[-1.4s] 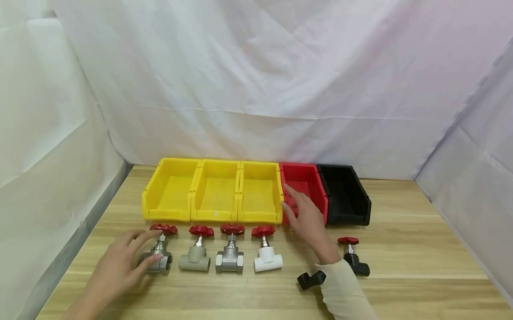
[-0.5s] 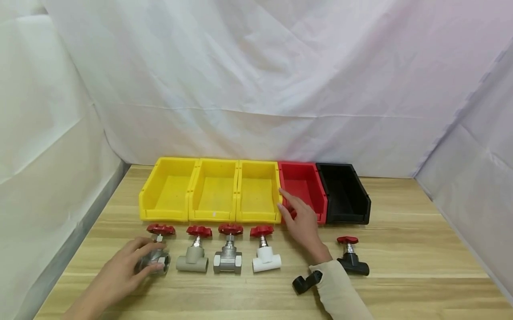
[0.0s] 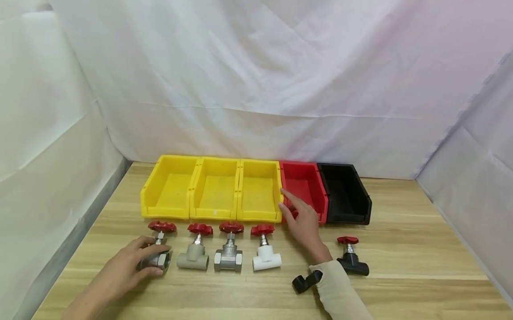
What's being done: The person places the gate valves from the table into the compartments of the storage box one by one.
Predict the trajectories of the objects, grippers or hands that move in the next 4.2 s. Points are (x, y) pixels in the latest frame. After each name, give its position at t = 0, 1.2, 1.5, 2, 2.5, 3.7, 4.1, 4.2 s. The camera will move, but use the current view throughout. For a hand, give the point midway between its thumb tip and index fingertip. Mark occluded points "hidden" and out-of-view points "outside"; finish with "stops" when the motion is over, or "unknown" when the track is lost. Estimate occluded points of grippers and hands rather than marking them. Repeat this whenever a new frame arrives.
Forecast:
steel gate valve with red handwheel: (159, 248) (159, 248) (159, 246) (160, 245) (156, 237) (166, 196) (172, 189) (174, 187)
left hand: (165, 263) (164, 262) (164, 261) (164, 259) (161, 253) (170, 208) (176, 200) (178, 198)

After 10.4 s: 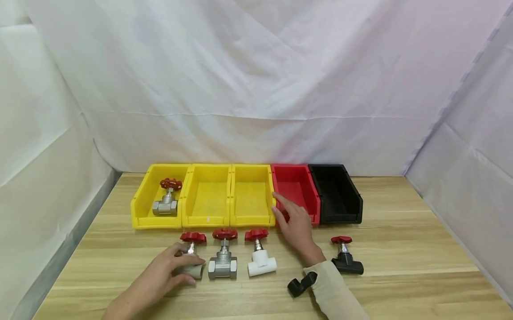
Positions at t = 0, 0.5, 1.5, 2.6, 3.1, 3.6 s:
beige plastic gate valve with red handwheel: (190, 256) (189, 257) (188, 255) (194, 227) (201, 211) (208, 197)
left hand: (199, 274) (200, 274) (198, 272) (202, 243) (208, 225) (218, 208)

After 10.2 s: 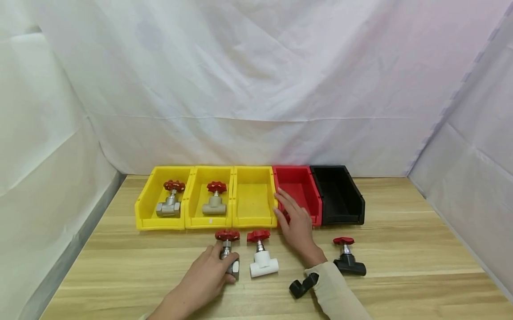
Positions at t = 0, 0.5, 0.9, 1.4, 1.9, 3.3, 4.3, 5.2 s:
steel gate valve with red handwheel: (226, 256) (226, 256) (227, 256) (238, 236) (247, 210) (255, 198) stops
left hand: (237, 270) (236, 270) (238, 271) (248, 252) (258, 224) (263, 207) (260, 204) (260, 204)

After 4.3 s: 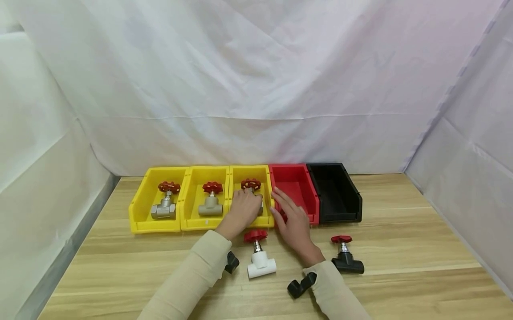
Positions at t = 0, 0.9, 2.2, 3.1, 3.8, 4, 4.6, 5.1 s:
left hand: (257, 204) (256, 204) (232, 210) stops
right hand: (271, 203) (271, 203) (268, 222) (251, 271) (250, 274) (250, 275) (251, 273) (253, 269)

